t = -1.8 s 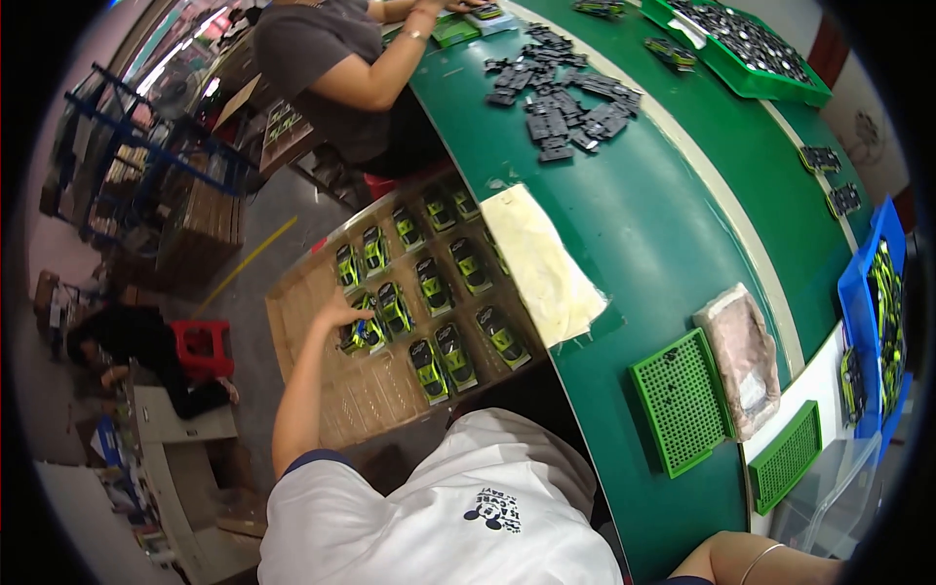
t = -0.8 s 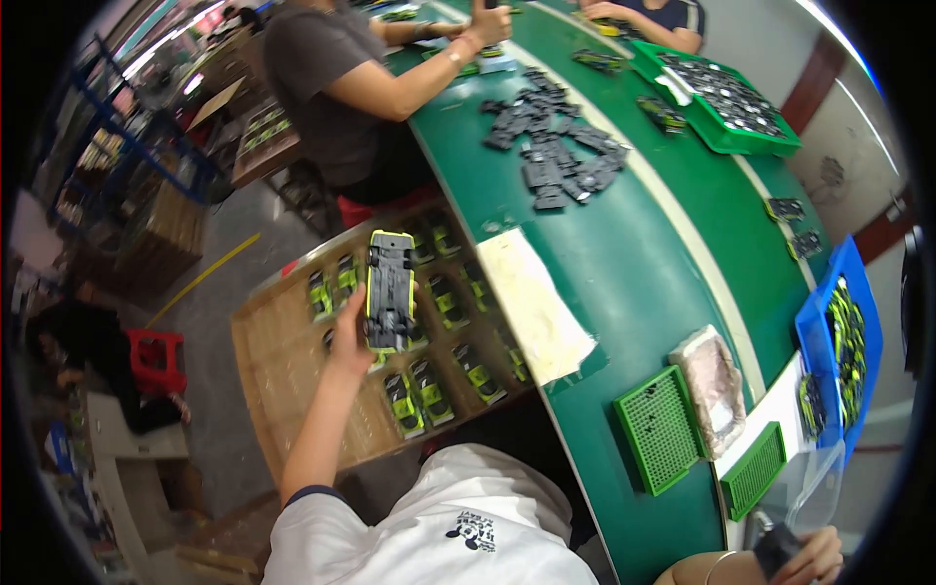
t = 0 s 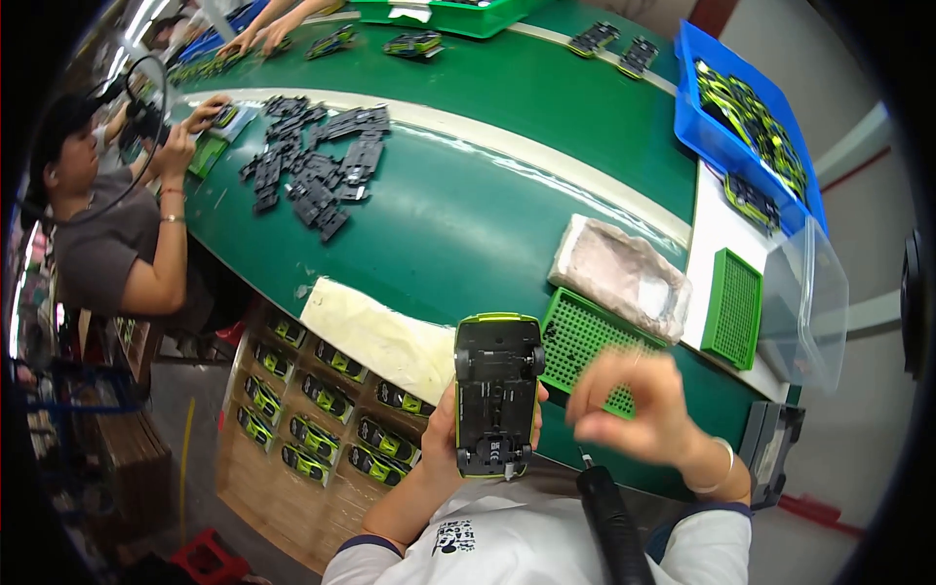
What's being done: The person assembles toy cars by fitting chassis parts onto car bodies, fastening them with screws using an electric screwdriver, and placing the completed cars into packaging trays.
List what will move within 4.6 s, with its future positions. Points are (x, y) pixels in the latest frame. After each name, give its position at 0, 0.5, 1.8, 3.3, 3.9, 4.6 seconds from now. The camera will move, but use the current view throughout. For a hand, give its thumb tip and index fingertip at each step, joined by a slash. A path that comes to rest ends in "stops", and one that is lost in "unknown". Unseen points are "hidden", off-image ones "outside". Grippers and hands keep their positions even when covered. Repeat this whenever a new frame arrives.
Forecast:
lime green and black toy car: (497, 395) (562, 424) (539, 346) (563, 408) (563, 402) (549, 378)
left hand: (434, 390)/(522, 361) (493, 407)/(580, 396) (468, 341)/(553, 319) (538, 390)/(548, 346) (549, 400)/(542, 346) (502, 358)/(555, 344)
right hand: (574, 459)/(580, 422) (610, 456)/(543, 335) (563, 469)/(584, 316) (586, 373)/(575, 343) (584, 376)/(584, 367) (624, 353)/(628, 304)

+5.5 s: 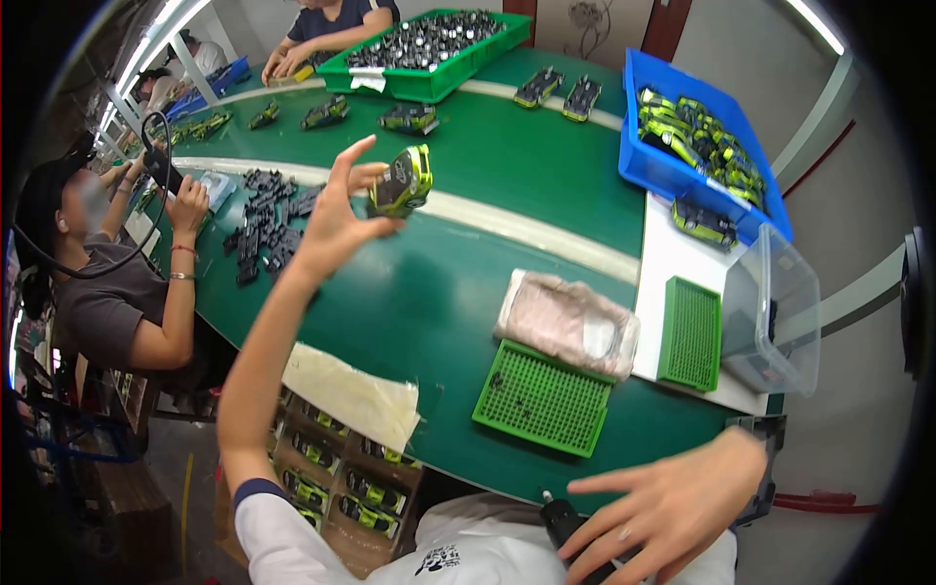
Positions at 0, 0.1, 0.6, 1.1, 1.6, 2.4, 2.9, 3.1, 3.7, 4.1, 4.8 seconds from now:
lime green and black toy car: (401, 181) (372, 161) (493, 170) (471, 168) (434, 164) (160, 397) (296, 533) stops
lime green and black toy car body: (408, 120) (408, 120) (408, 120) (408, 120) (408, 120) (408, 120) (408, 120) (408, 120) (408, 120) (456, 131) (590, 320)
black toy car chassis plate: hidden hidden hidden hidden hidden hidden hidden hidden (444, 113) (458, 129) (585, 319)
black electric screwdriver: (582, 547) (569, 541) (568, 515) (565, 513) (562, 512) (600, 495) (578, 513) (665, 509) (818, 456) (819, 426) (801, 380)
left hand: (401, 229)/(378, 146) (350, 186)/(367, 118) (492, 185)/(514, 105) (448, 180)/(464, 118) (420, 178)/(452, 133) (175, 394)/(141, 393) (293, 522)/(257, 533) (236, 470)/(208, 473) (410, 160)/(410, 130) (437, 145)/(440, 124) (562, 348)/(571, 319)
right hand: outside/(601, 584) outside (630, 583)/(589, 584) outside outside/(578, 584) (674, 537)/(697, 474) (655, 532)/(676, 456) (648, 534)/(690, 448) (817, 462)/(835, 403) (823, 434)/(838, 387) (806, 447)/(804, 310)

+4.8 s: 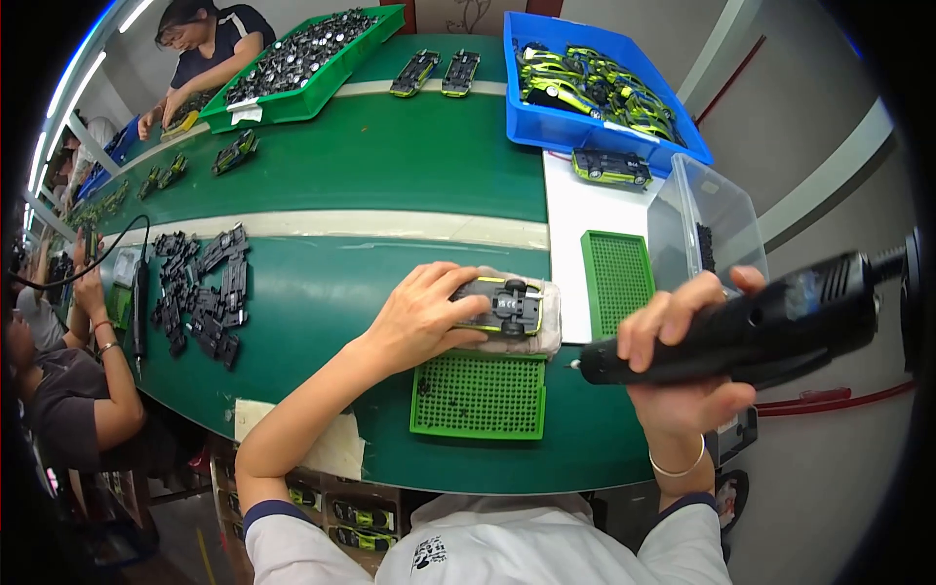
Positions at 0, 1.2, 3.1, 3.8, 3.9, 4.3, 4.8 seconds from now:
lime green and black toy car body: (494, 307) (467, 303) (470, 319) (493, 306) (504, 303) (514, 296) (456, 317)
black toy car chassis plate: (494, 304) (468, 298) (469, 322) (499, 309) (506, 304) (413, 256) (417, 303)
black electric screwdriver: (739, 333) (636, 284) hidden (728, 133) stops
left hand: (480, 338)/(480, 308) (438, 335)/(455, 263) (456, 312)/(426, 281) (536, 345)/(537, 293) (533, 336)/(533, 282) (415, 247)/(386, 198) (449, 301)/(403, 276)
right hand: (760, 410)/(730, 248) (610, 395)/(550, 187) unknown

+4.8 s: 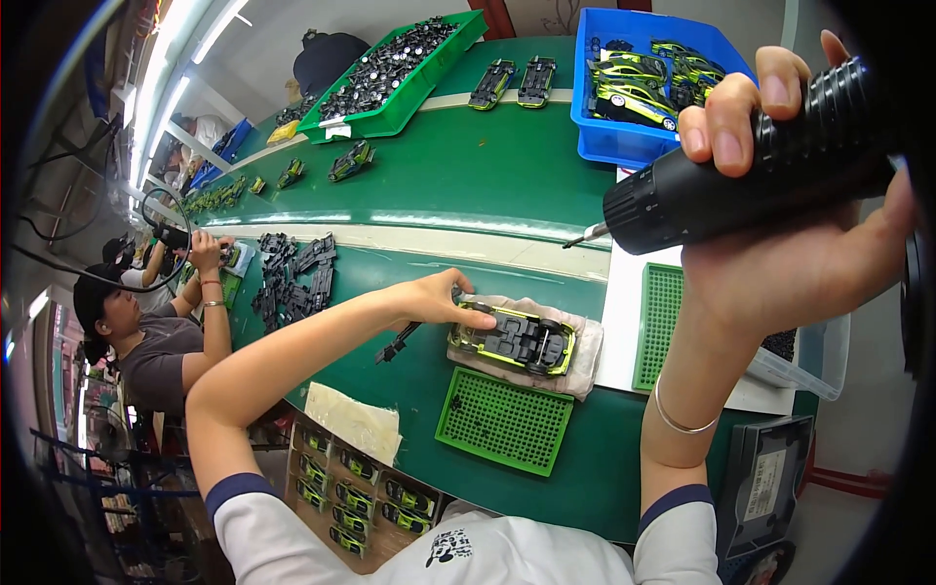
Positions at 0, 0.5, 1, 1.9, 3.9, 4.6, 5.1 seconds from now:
lime green and black toy car body: (512, 338) (509, 348) (513, 347) (524, 345) (507, 339) (532, 339) (532, 339)
black toy car chassis plate: (398, 344) (398, 344) (398, 344) (398, 344) (398, 344) (511, 322) (537, 342)
black electric screwdriver: (753, 164) (725, 143) (709, 144) (741, 135) hidden (733, 136) (725, 130)
left hand: (495, 325)/(468, 292) (493, 336)/(469, 303) (489, 344)/(467, 291) (533, 384)/(554, 324) (504, 386)/(550, 345) (527, 351)/(553, 266) (541, 391)/(577, 289)

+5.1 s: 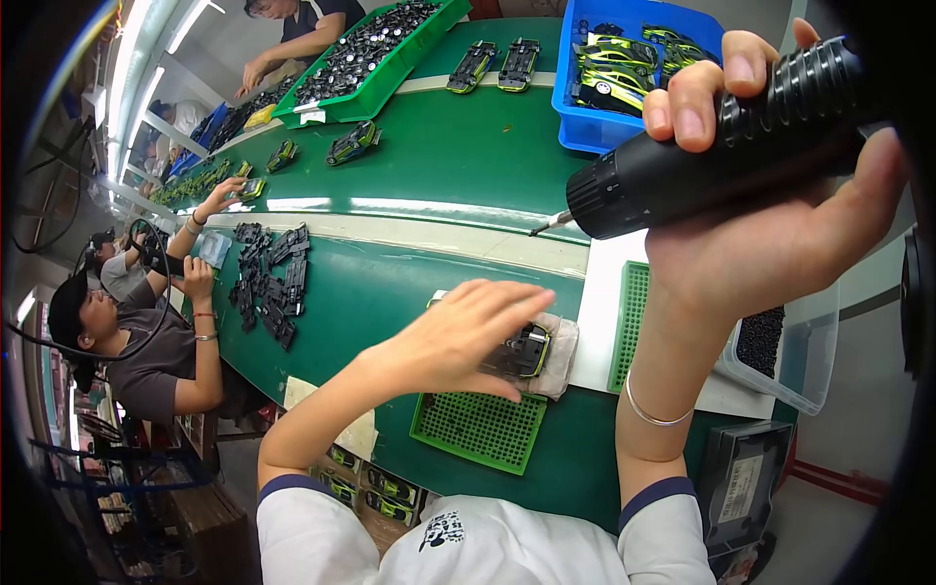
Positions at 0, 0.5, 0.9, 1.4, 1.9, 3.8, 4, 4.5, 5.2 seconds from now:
lime green and black toy car body: (505, 347) (482, 340) (462, 341) (447, 341) (454, 338) (494, 343) (494, 343) (500, 341) (396, 255)
black toy car chassis plate: (507, 350) (492, 337) (479, 337) (463, 338) (468, 334) (506, 337) (506, 337) (513, 336) (424, 248)
black electric screwdriver: (724, 151) (628, 141) (352, 243) (378, 248) (365, 255) (591, 305) (596, 297) (606, 286) (866, 409)
left hand: (514, 394)/(551, 293) (453, 365)/(470, 287) (444, 325)/(465, 289) (443, 330)/(466, 302) (447, 327)/(470, 297) (477, 365)/(495, 342) (477, 365)/(495, 342) (479, 363)/(499, 334) (409, 275)/(394, 202)

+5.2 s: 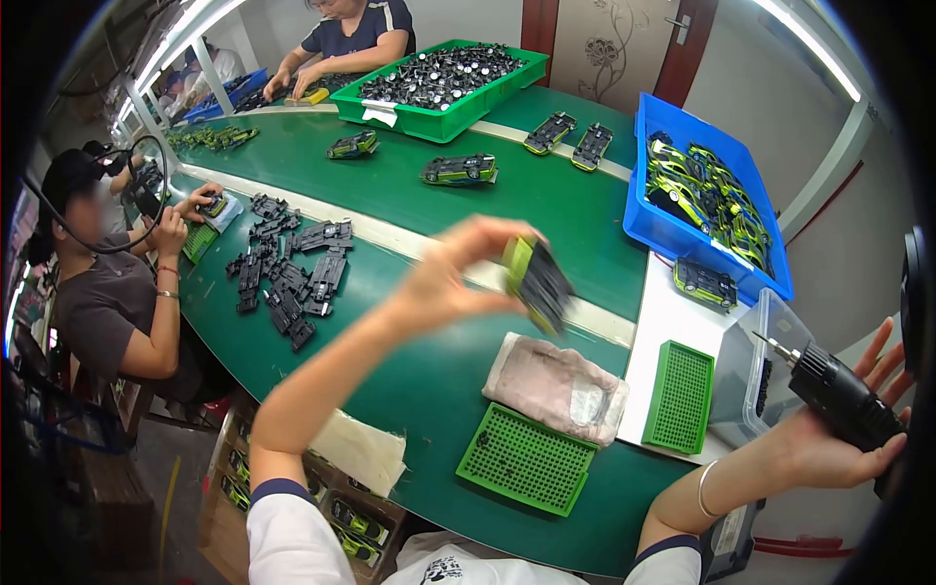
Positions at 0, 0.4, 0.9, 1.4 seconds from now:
lime green and black toy car body: (537, 284) (376, 195) (526, 233) (386, 194)
black electric screwdriver: (856, 409) (832, 391) (834, 390) (831, 380)
left hand: (515, 307)/(528, 233) (367, 211)/(394, 185) (524, 249)/(558, 188) (360, 207)/(390, 164)

